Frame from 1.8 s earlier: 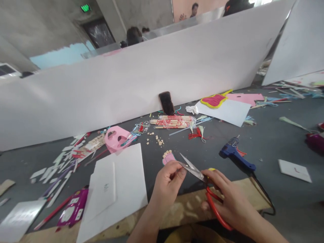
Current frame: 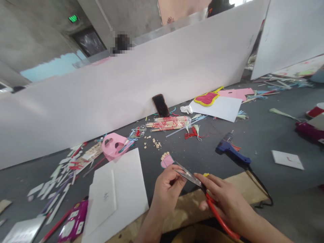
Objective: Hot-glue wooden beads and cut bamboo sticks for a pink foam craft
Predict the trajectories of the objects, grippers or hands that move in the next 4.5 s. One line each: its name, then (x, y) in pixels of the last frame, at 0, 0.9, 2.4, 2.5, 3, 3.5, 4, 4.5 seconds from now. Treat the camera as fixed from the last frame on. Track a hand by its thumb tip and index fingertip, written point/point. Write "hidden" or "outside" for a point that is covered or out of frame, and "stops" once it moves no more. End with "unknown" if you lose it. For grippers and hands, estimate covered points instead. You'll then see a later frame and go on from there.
right hand: (202, 197)/(193, 175) (204, 195)/(193, 174) (199, 192)/(194, 175) (202, 194)/(193, 174) (198, 196)/(193, 174) (199, 193)/(194, 174) (197, 194)/(192, 175) (195, 189)/(191, 178)

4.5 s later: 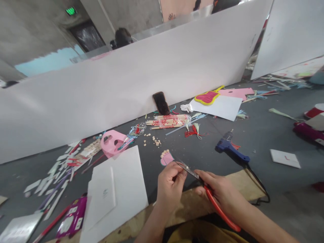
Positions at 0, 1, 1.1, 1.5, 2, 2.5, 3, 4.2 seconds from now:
right hand: (196, 186)/(191, 175) (195, 184)/(193, 172) (195, 187)/(192, 170) (194, 193)/(192, 170) (194, 187)/(192, 170) (193, 193)/(191, 171) (194, 188)/(191, 168) (191, 184)/(188, 175)

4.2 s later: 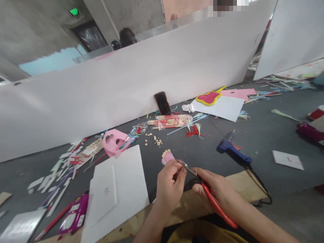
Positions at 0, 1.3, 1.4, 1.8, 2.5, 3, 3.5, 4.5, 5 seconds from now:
scissors with red and yellow handles: (200, 180) (201, 182) (201, 182) (205, 168) (206, 153) (207, 156) stops
thin bamboo stick: (173, 180) (172, 182) (172, 182) (168, 175) (167, 179) (165, 180) (163, 181) (163, 185) (161, 176)
left hand: (184, 167)/(187, 173) (183, 168)/(188, 172) (183, 168)/(188, 172) (177, 162)/(180, 165) (179, 170)/(183, 171) (169, 165)/(173, 170) (165, 169)/(168, 168) (163, 165)/(164, 164) (161, 165)/(162, 164)
right hand: (192, 184)/(189, 175) (192, 182)/(192, 180) (191, 182)/(192, 183) (196, 172)/(196, 165) (212, 160)/(205, 149) (214, 131)/(214, 126) unknown

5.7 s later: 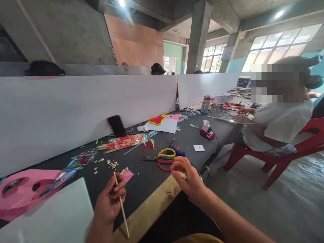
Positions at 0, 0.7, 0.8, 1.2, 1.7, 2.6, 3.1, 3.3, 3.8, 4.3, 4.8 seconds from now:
scissors with red and yellow handles: (159, 159) (159, 159) (159, 159) (158, 158) (158, 157) (163, 183) (162, 187) (162, 188) (161, 194) (161, 193) (158, 194)
thin bamboo stick: (122, 205) (121, 205) (123, 203) (125, 198) (126, 199) (133, 195) (134, 198) (133, 198) (132, 203) stops
left hand: (115, 179)/(118, 175) (117, 181)/(118, 176) (118, 181)/(119, 176) (124, 176)/(125, 172) (129, 174)/(131, 175) (144, 177)/(147, 178) (145, 181)/(147, 184) (145, 181)/(147, 186) (143, 185)/(146, 190) stops
right hand: (174, 171)/(172, 165) (180, 148)/(180, 146) (174, 150)/(173, 147) (166, 157)/(162, 155) (163, 158)/(158, 156) (165, 200)/(159, 177) (163, 210)/(157, 182) (163, 211)/(156, 182) (162, 216)/(153, 186) (162, 221)/(151, 185) (158, 216)/(149, 187)

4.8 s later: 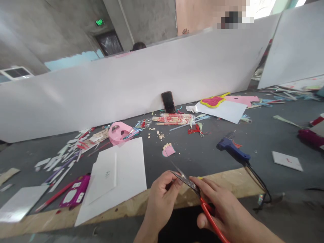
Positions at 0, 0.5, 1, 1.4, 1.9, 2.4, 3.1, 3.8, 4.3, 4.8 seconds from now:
scissors with red and yellow handles: (198, 191) (200, 191) (200, 188) (201, 189) (201, 188) (202, 190) (203, 189) (203, 188) (203, 189) (204, 177)
thin bamboo stick: (168, 187) (170, 188) (170, 185) (171, 186) (171, 186) (172, 188) (174, 188) (174, 187) (173, 188) (171, 177)
left hand: (182, 177)/(185, 182) (182, 176)/(186, 183) (183, 174)/(186, 179) (185, 177)/(189, 182) (183, 175)/(187, 182) (185, 179)/(190, 186) (185, 179)/(190, 182) (185, 176)/(190, 183) (186, 178)/(190, 187) (184, 167)/(185, 173)
right hand: (194, 221)/(189, 179) (197, 200)/(191, 181) (195, 206)/(192, 178) (194, 202)/(191, 178) (193, 202)/(192, 179) (195, 199)/(193, 180) (193, 212)/(192, 178) (194, 202)/(193, 178) (196, 196)/(194, 181) (198, 179)/(199, 176)

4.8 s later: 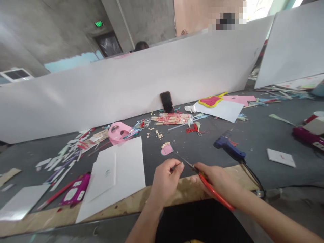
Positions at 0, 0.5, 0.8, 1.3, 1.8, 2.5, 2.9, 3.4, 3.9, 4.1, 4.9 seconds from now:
scissors with red and yellow handles: (200, 174) (207, 148) (205, 152) (205, 152) (205, 152) (205, 152) (205, 150) (204, 172) (199, 178) (199, 179) (196, 179)
thin bamboo stick: (169, 174) (155, 170) (154, 164) (152, 165) (154, 165) (154, 165) (157, 167) (160, 164) (167, 170) stops
left hand: (180, 165)/(182, 170) (161, 145)/(161, 147) (153, 141)/(154, 142) (152, 142)/(153, 143) (153, 142)/(156, 141) (156, 145)/(158, 143) (162, 147)/(163, 146) (174, 154)/(175, 156) (182, 163)/(182, 168) (182, 164)/(183, 169) (180, 166)/(182, 171)
right hand: (195, 176)/(196, 174) (207, 152)/(206, 145) (196, 140)/(194, 139) (170, 134)/(171, 130) (178, 151)/(177, 152) (189, 133)/(185, 134) (212, 154)/(207, 146) (201, 186)/(199, 164) (194, 193)/(192, 169) (194, 194)/(191, 170) (193, 193)/(189, 168)

